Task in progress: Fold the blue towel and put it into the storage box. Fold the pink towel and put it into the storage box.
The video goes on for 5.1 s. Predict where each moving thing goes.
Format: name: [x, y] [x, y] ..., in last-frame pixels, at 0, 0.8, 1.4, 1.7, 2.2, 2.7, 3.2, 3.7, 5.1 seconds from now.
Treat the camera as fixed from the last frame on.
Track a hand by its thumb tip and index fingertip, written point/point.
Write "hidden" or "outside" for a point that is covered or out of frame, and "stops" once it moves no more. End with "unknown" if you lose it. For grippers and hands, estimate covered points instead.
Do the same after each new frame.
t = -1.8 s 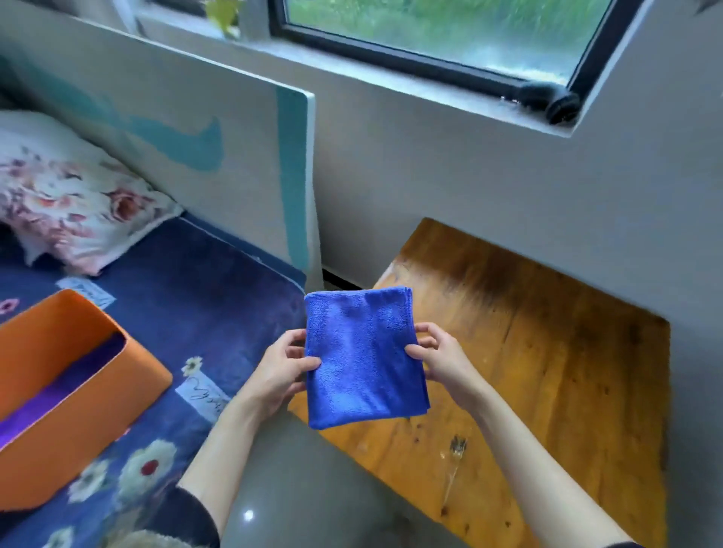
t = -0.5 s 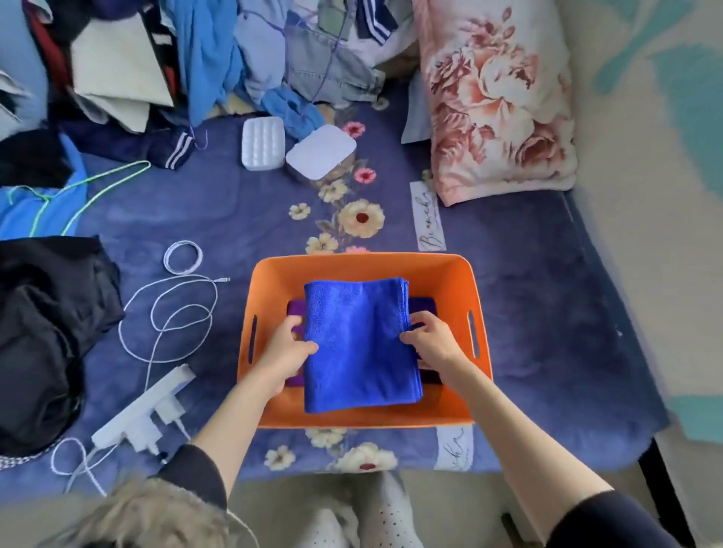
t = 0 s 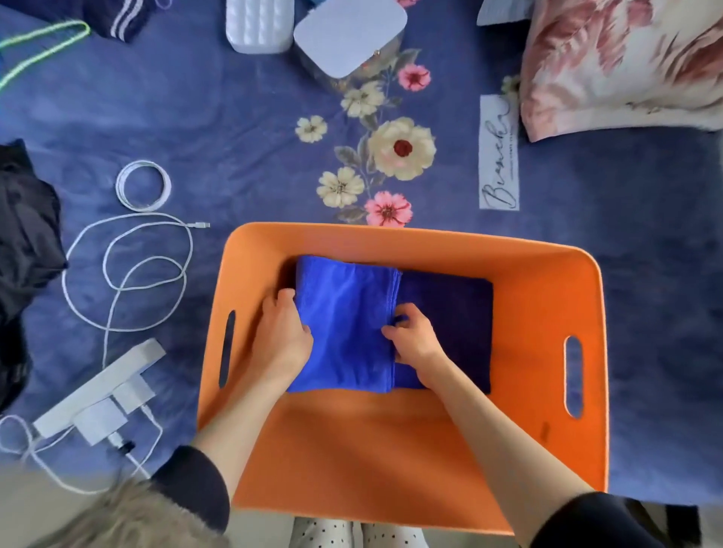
folded blue towel: [342, 325] [339, 320] [357, 386] [357, 386] [357, 386] hidden hidden hidden hidden
left hand: [295, 321]/[291, 294] [325, 365]/[325, 281] [364, 334]/[356, 273] [468, 355]/[485, 269] unknown
right hand: [385, 329]/[384, 318] [360, 361]/[365, 287] [422, 345]/[441, 279] [643, 409]/[709, 312] unknown

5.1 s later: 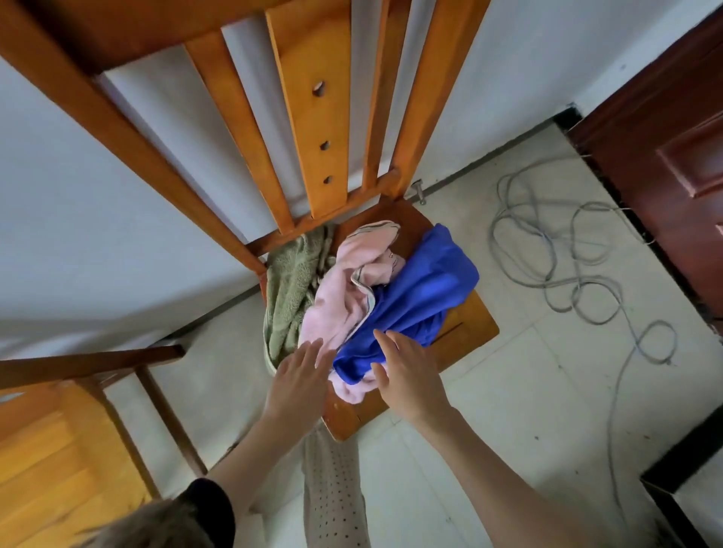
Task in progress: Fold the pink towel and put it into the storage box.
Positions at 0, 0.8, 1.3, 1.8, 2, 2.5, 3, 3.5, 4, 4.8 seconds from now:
pink towel with striped border: [345, 299] [354, 316] [341, 305] [309, 231] [227, 220] hidden hidden hidden hidden hidden
left hand: [330, 374]/[335, 337] [327, 329]/[330, 319] [285, 193]/[310, 161] outside unknown
right hand: [371, 357]/[375, 322] [354, 309]/[352, 303] [399, 173]/[383, 188] unknown

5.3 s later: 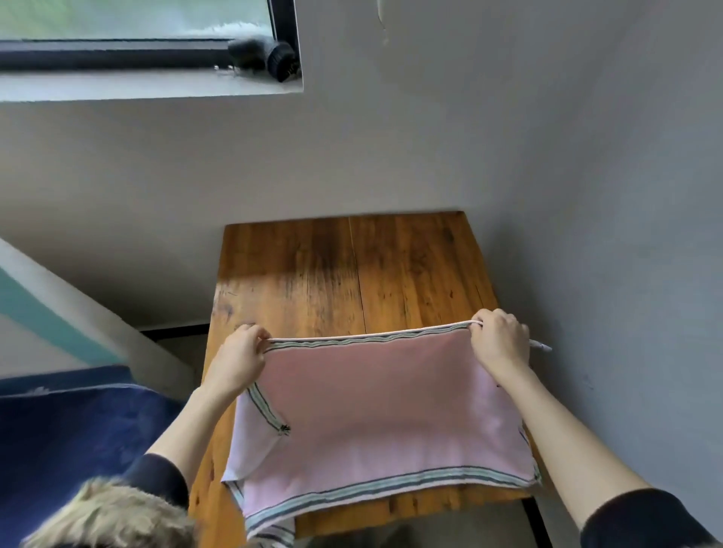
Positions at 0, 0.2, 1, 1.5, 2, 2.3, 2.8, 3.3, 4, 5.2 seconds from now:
pink towel with striped border: [378, 416] [375, 374] [376, 353] [332, 354] [335, 358] [334, 357] [334, 357] [335, 358] [348, 364] [382, 333]
left hand: [262, 339]/[266, 341] [269, 303]/[273, 304] [261, 385]/[262, 373] [186, 305]/[177, 292] [261, 333]/[255, 305] [255, 333]/[251, 312] [253, 319]/[247, 297] [244, 404]/[232, 379] [375, 373]/[370, 343] [497, 308]/[469, 302]
right hand: [480, 317]/[478, 321] [465, 286]/[463, 289] [328, 376]/[334, 340] [314, 396]/[327, 348] [314, 397]/[326, 348] [313, 397]/[326, 348] [314, 397]/[327, 348] [313, 397]/[326, 347] [465, 354]/[464, 349] [502, 373]/[511, 377]

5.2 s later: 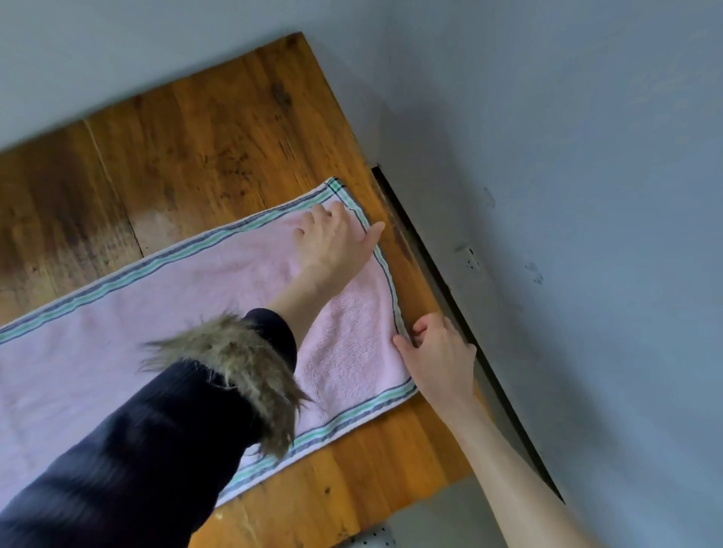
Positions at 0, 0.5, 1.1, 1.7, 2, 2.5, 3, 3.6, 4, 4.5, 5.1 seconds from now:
pink towel with striped border: [169, 350] [168, 339] [222, 334] [254, 360] [185, 400] outside [98, 427] [127, 407] [145, 460] [136, 481] [128, 497]
left hand: [375, 220]/[336, 218] [331, 232]/[315, 194] [332, 169]/[342, 176] [306, 159]/[309, 164] [223, 177]/[230, 187] outside outside [84, 479]/[39, 427] [29, 423]/[43, 365] outside outside
right hand: [397, 327]/[412, 327] [398, 330]/[406, 331] [459, 304]/[462, 311] [501, 307]/[493, 294] [444, 331]/[439, 329] [4, 523]/outside outside/[22, 528] [140, 455]/[165, 385] [160, 488]/[193, 467] [186, 351]/[208, 316] [188, 333]/[187, 341]

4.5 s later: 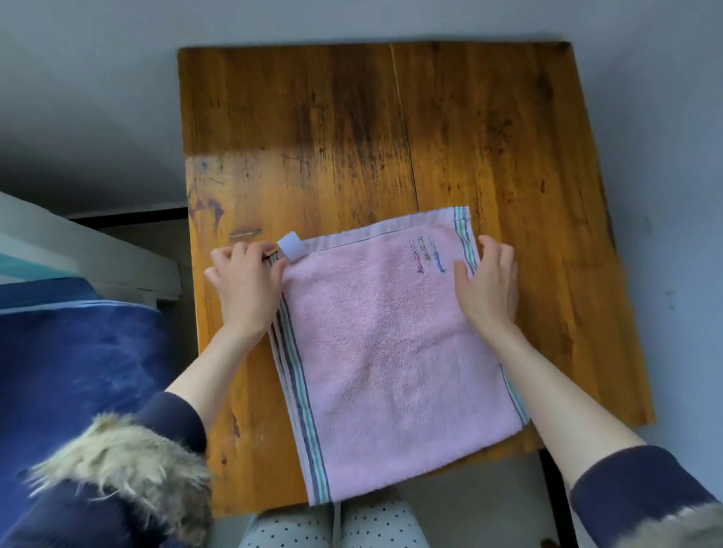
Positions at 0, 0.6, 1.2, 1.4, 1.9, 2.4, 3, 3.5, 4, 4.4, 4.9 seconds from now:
pink towel with striped border: [390, 350] [402, 356] [398, 351] [397, 351] [409, 335] [476, 123] [477, 225] [447, 93] [486, 70] [437, 116] [421, 187]
left hand: [279, 254]/[270, 243] [267, 266]/[274, 276] [270, 271]/[263, 277] [272, 270]/[267, 277] [245, 230]/[245, 240] [114, 13]/outside outside outside unknown
right hand: [458, 258]/[481, 237] [472, 243]/[462, 250] [445, 217]/[444, 220] [439, 216]/[437, 218] [537, 184]/[521, 187] outside outside outside outside outside [632, 185]/[599, 178]

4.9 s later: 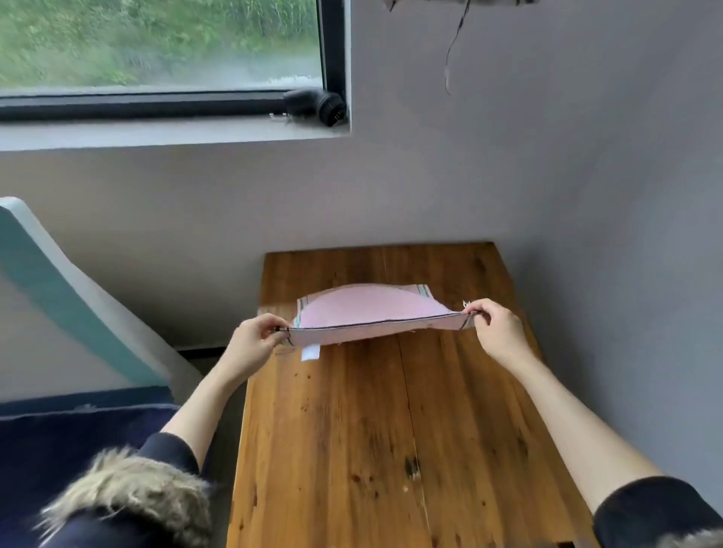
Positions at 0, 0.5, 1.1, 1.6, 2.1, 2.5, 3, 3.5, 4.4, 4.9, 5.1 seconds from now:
pink towel with striped border: [371, 314] [378, 414] [375, 389] [376, 389] [377, 385] [378, 385] [378, 387] [379, 387] [365, 378] [400, 377] [403, 381]
left hand: [284, 333]/[290, 331] [296, 425]/[297, 423] [303, 348]/[299, 346] [310, 344]/[307, 345] [310, 345]/[303, 338] [365, 374]/[359, 353] [349, 389]/[344, 365] [305, 382]/[294, 376] [303, 360]/[301, 356] [388, 359]/[383, 354] [411, 379]/[408, 373]
right hand: [479, 314]/[464, 311] [467, 414]/[462, 413] [448, 351]/[447, 347] [447, 345]/[447, 342] [444, 345]/[453, 337] [396, 370]/[400, 349] [418, 379]/[422, 357] [365, 400]/[371, 371] [362, 399]/[371, 370] [427, 399]/[419, 388] [447, 407]/[439, 402]

